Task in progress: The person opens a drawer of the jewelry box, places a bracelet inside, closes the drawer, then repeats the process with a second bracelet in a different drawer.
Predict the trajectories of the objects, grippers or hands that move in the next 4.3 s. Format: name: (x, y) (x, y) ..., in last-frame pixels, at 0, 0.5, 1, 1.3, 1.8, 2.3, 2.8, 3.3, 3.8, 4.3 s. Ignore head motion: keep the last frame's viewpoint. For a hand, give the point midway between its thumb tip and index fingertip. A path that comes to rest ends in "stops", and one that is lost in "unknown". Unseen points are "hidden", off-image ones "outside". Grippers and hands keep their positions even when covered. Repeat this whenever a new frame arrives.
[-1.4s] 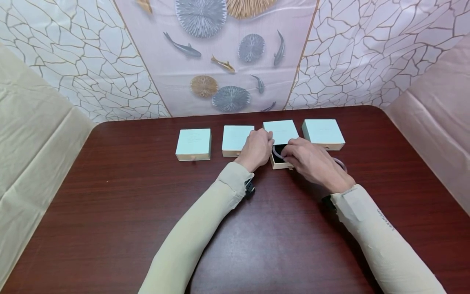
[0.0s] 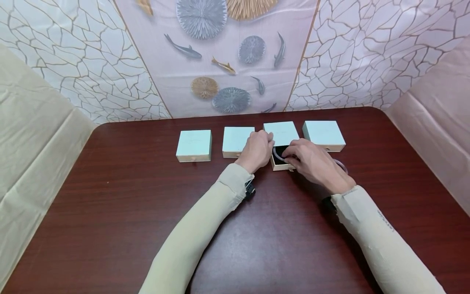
right hand: (290, 159) (291, 160) (291, 170) (291, 173) (293, 175) (297, 173) (303, 169) (299, 169) stops

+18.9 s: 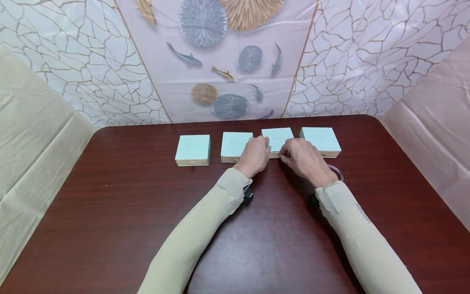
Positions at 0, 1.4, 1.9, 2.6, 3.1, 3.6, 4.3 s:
left hand: (273, 150) (275, 149) (281, 138) (308, 141) (314, 144) (312, 149) (317, 146)
right hand: (287, 157) (285, 156) (297, 158) (314, 159) (320, 157) (326, 159) (330, 158)

